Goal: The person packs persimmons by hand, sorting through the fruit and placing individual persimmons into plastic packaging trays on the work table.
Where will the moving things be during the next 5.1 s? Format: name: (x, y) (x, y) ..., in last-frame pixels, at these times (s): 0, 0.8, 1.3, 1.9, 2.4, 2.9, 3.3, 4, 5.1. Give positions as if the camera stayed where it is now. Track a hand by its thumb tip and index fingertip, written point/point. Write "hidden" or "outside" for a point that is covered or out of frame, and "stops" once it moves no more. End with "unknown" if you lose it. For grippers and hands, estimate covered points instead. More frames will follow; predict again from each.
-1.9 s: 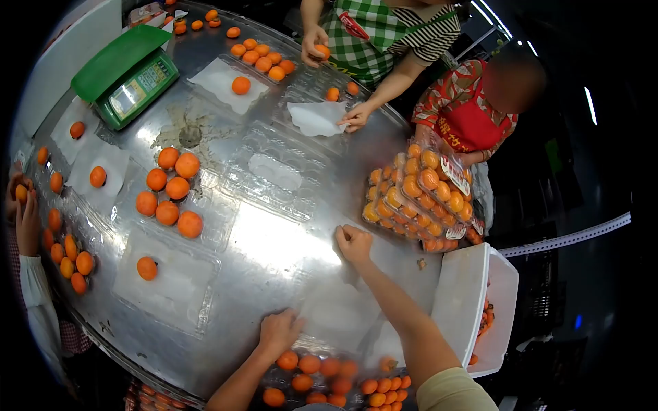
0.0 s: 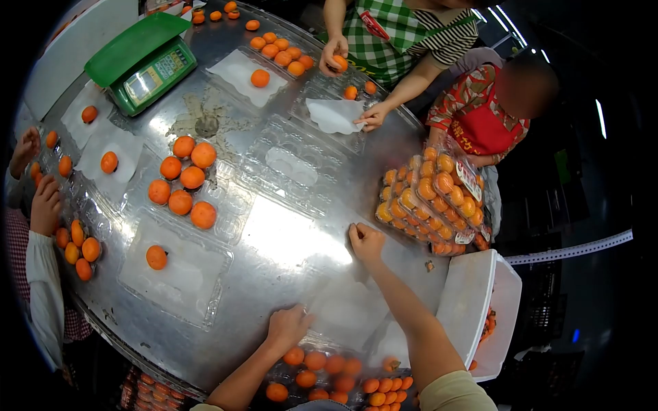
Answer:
left hand: (313, 316)/(302, 317) (313, 315)/(302, 316) (313, 316)/(302, 315) (314, 318)/(302, 317) (310, 315)/(302, 313) (313, 314)/(305, 312) (306, 308)/(297, 301) (312, 311)/(301, 306) (300, 324)/(285, 310)
right hand: (353, 226)/(357, 236) (353, 225)/(357, 236) (353, 226)/(356, 236) (352, 226)/(356, 236) (322, 134)/(330, 99) unknown

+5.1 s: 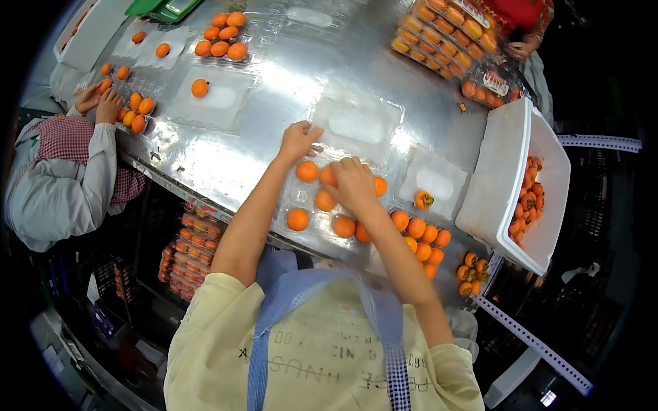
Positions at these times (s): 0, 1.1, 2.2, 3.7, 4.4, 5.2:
left hand: (320, 130)/(310, 126) (322, 132)/(308, 126) (321, 133)/(308, 127) (323, 134)/(316, 138) (323, 132)/(318, 134) (322, 128)/(316, 133)
right hand: (328, 184)/(334, 171) (306, 183)/(307, 164) (306, 184)/(309, 160) (369, 88)/(370, 83) (391, 159)/(391, 151) (443, 257)/(443, 253)

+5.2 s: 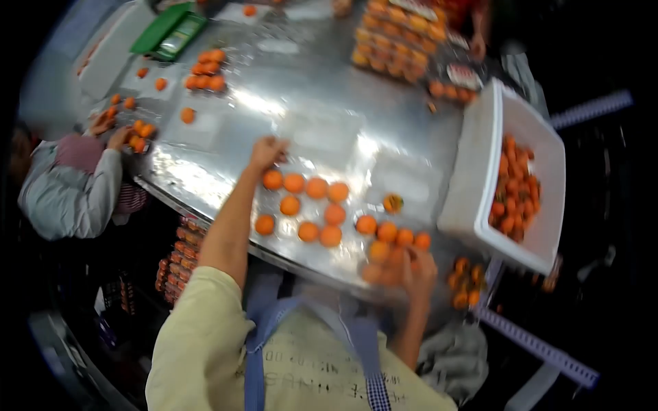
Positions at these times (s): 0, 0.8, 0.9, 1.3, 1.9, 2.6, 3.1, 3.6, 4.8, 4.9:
reddish-orange persimmon: (334, 215) (334, 215) (334, 215) (332, 213) (345, 213) (344, 227) (340, 215) (332, 213) stops
right hand: (408, 255)/(408, 250) (354, 228)/(361, 221) (336, 224)/(347, 213) (327, 221)/(336, 203) (340, 214)/(341, 204) (363, 214)/(333, 211) (334, 224)/(341, 200) (330, 221)/(334, 202) (287, 215)/(283, 199) (287, 214)/(283, 197)

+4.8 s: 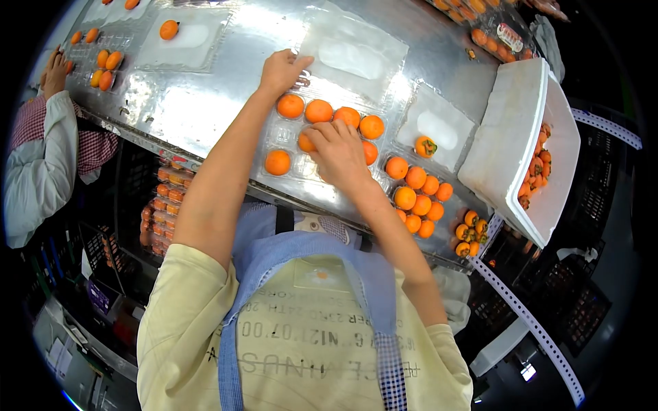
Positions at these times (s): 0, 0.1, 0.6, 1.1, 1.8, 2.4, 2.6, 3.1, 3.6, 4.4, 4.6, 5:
clear plastic clamshell tray: (337, 98) (337, 98) (337, 98) (337, 98) (337, 98) (337, 98) (337, 98) (337, 105) (360, 121) stops
orange persimmon: (309, 141) (310, 141) (326, 145) (418, 149) hidden hidden hidden hidden hidden hidden hidden hidden
left hand: (310, 60)/(300, 62) (311, 60)/(300, 62) (311, 60)/(297, 57) (308, 60)/(298, 61) (309, 60)/(300, 64) (310, 60)/(301, 64) (308, 62)/(299, 68) (308, 69)/(301, 70) (342, 83)/(322, 61) (294, 187)/(291, 161) (295, 187)/(290, 163) (292, 181)/(287, 163)
right hand: (312, 154)/(310, 134) (313, 154)/(310, 131) (329, 152)/(323, 133) (429, 154)/(415, 135) (381, 174)/(384, 159) (372, 189)/(375, 176) (412, 174)/(416, 168) (405, 139)/(412, 139) (406, 142)/(414, 140) (391, 210)/(393, 206) (384, 208)/(386, 202) (370, 208)/(371, 202)

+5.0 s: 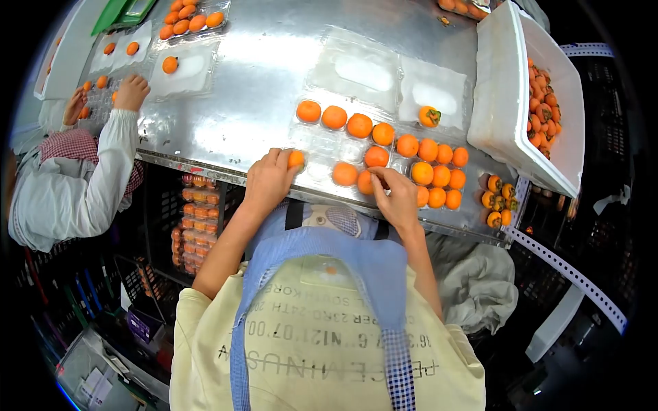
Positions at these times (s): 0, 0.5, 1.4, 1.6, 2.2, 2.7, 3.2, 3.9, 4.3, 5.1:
yellow-orange persimmon: (294, 160) (296, 158) (308, 166) (310, 164) (338, 147) (293, 161) stops
orange persimmon: (308, 112) (308, 112) (308, 112) (308, 112) (308, 112) (308, 112) (308, 112) (298, 112) (288, 108) (298, 114)
left hand: (297, 169)/(289, 154) (281, 153)/(290, 158) (284, 160)/(299, 142) (286, 161)/(304, 146) (259, 151)/(267, 145) (274, 164)/(275, 157) (279, 165)/(278, 158) (266, 153)/(266, 144) (276, 138)/(254, 104) (285, 129)/(286, 105)
right hand: (374, 178)/(374, 172) (331, 181)/(334, 159) (296, 179)/(297, 142) (300, 180)/(302, 141) (327, 162)/(340, 134) (289, 173)/(294, 150) (289, 174)/(302, 149) (300, 120)/(307, 105) (289, 111)/(293, 106) (298, 137)/(303, 109)

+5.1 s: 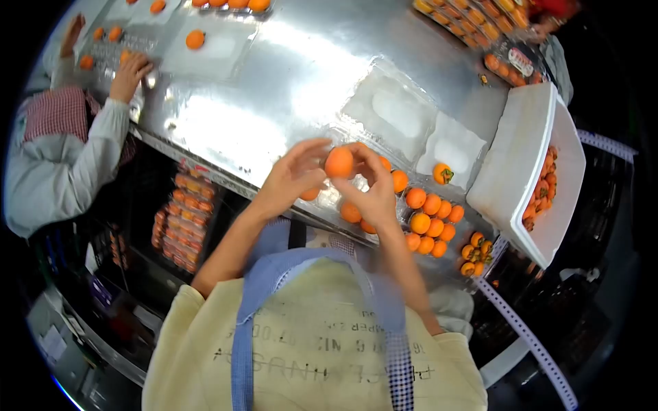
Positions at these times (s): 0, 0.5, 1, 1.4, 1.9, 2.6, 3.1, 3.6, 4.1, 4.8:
orange persimmon: (340, 162) (332, 197) (404, 242) (393, 256) (365, 251) (421, 210) hidden hidden hidden hidden
orange persimmon: (357, 153) (357, 153) (357, 153) (357, 153) (357, 153) (357, 153) (357, 153) (357, 153) (369, 179) (361, 186)
left hand: (326, 178)/(327, 144) (303, 191)/(343, 186) (392, 269)/(404, 225) (384, 257)/(381, 230) (340, 251)/(370, 242) (360, 231)/(356, 191) (301, 166)/(299, 153) (305, 159)/(307, 150) (368, 204)/(374, 158) (354, 211)/(364, 171)
right hand: (332, 183)/(342, 153) (373, 212)/(378, 191) (401, 257)/(403, 226) (393, 267)/(411, 250) (388, 263)/(397, 241) (407, 222)/(425, 199) (430, 192)/(439, 176) (355, 164)/(363, 145) (393, 178)/(367, 167) (368, 199)/(361, 173)

